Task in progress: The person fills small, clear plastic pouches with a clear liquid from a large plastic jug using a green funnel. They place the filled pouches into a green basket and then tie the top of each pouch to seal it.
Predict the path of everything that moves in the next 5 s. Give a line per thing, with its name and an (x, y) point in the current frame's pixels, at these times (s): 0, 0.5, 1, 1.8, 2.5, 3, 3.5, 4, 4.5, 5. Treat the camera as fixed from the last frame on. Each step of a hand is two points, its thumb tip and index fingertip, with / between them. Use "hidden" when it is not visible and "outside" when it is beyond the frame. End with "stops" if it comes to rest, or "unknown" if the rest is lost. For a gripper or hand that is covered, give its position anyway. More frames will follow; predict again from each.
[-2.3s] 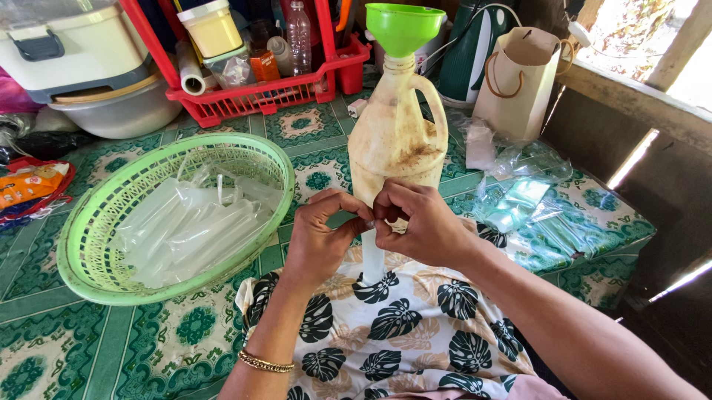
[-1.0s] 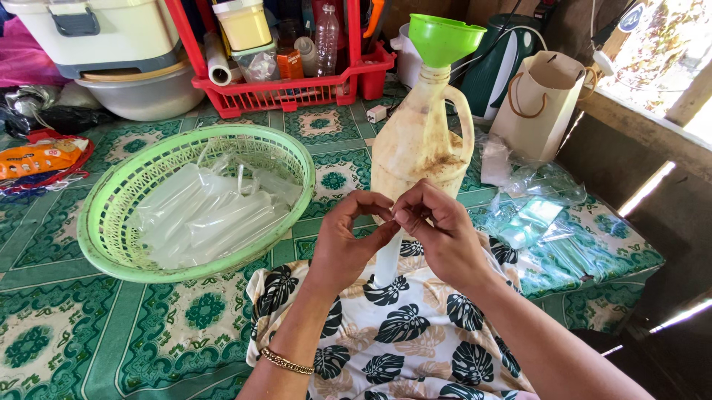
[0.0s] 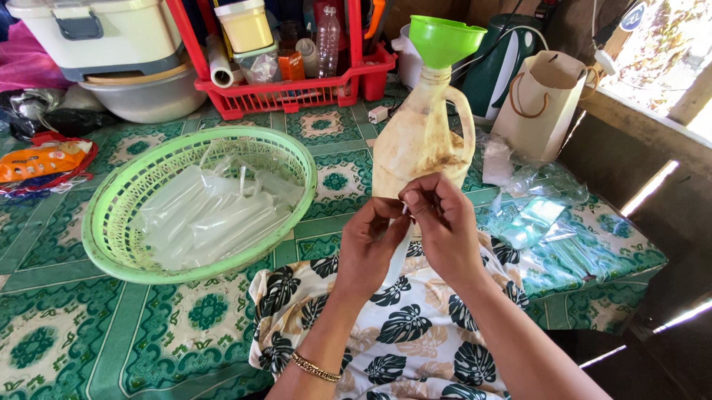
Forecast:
clear plastic pouch: (397, 256) (402, 252) (384, 258) (390, 264) (382, 266) (387, 262) (386, 261) (381, 246) (251, 156) hidden
left hand: (407, 219)/(403, 217) (407, 217)/(402, 217) (392, 220)/(399, 215) (391, 223)/(394, 225) (382, 220)/(394, 223) (388, 220)/(396, 228) (380, 215)/(387, 219) (388, 236)/(394, 219) (270, 151)/(261, 146) (268, 168)/(251, 159)
right hand: (408, 194)/(407, 196) (412, 199)/(408, 202) (398, 200)/(394, 200) (400, 198)/(395, 206) (396, 193)/(392, 203) (399, 182)/(397, 193) (390, 184)/(388, 196) (397, 170)/(396, 178) (404, 177)/(394, 172) (473, 222)/(465, 218)

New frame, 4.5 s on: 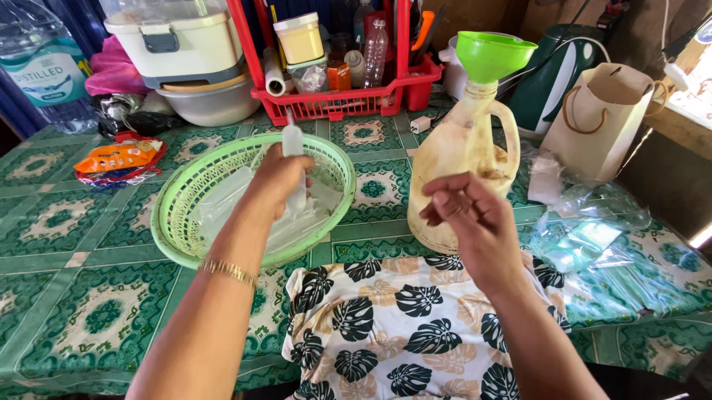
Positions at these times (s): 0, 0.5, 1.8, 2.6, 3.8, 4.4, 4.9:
clear plastic pouch: hidden hidden (551, 250) (431, 268) (422, 274) (408, 220) (411, 225)
green plastic funnel: (492, 57) (492, 57) (492, 57) (492, 57) (492, 57) (480, 61) (483, 140)
left hand: (310, 163)/(303, 157) (308, 178)/(293, 169) (553, 245)/(547, 239) (398, 248)/(394, 248) (440, 266)/(445, 231) (415, 197)/(407, 189) (407, 208)/(403, 192)
right hand: (439, 196)/(429, 190) (510, 246)/(501, 241) (550, 263)/(555, 244) (476, 280)/(474, 259) (450, 253)/(455, 251) (475, 99)/(496, 48) (488, 177)/(499, 146)

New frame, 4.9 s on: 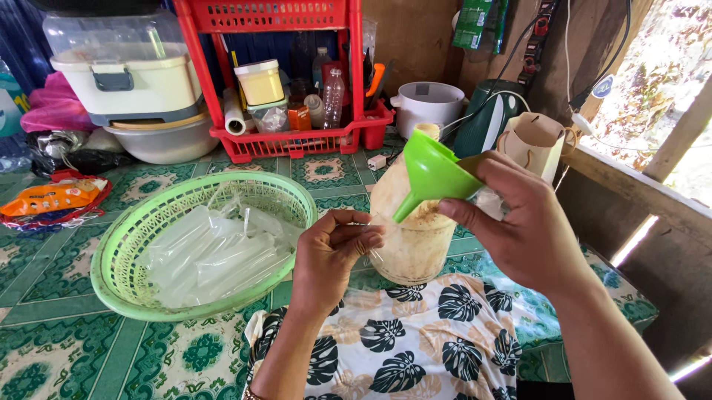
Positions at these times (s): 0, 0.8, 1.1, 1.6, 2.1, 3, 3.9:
clear plastic pouch: (375, 251) (373, 251) (376, 249) (357, 236) (368, 230) (378, 242) (381, 247)
green plastic funnel: (434, 172) (404, 185) (393, 181) (334, 163) (363, 171) (388, 159) (395, 156)
large stained plastic jug: (412, 218) (412, 218) (412, 218) (419, 209) (499, 196) (595, 91) (612, 79)
left hand: (371, 235)/(367, 220) (384, 230)/(384, 216) (384, 223)/(383, 209) (348, 203)/(346, 196) (358, 209)/(352, 201) (381, 199)/(376, 191) (387, 197)/(381, 189)
right hand: (439, 206)/(447, 179) (411, 218)/(420, 192) (400, 214)/(409, 187) (448, 163)/(453, 172) (462, 150)/(469, 141) (467, 125)/(468, 119) (472, 127)/(465, 113)

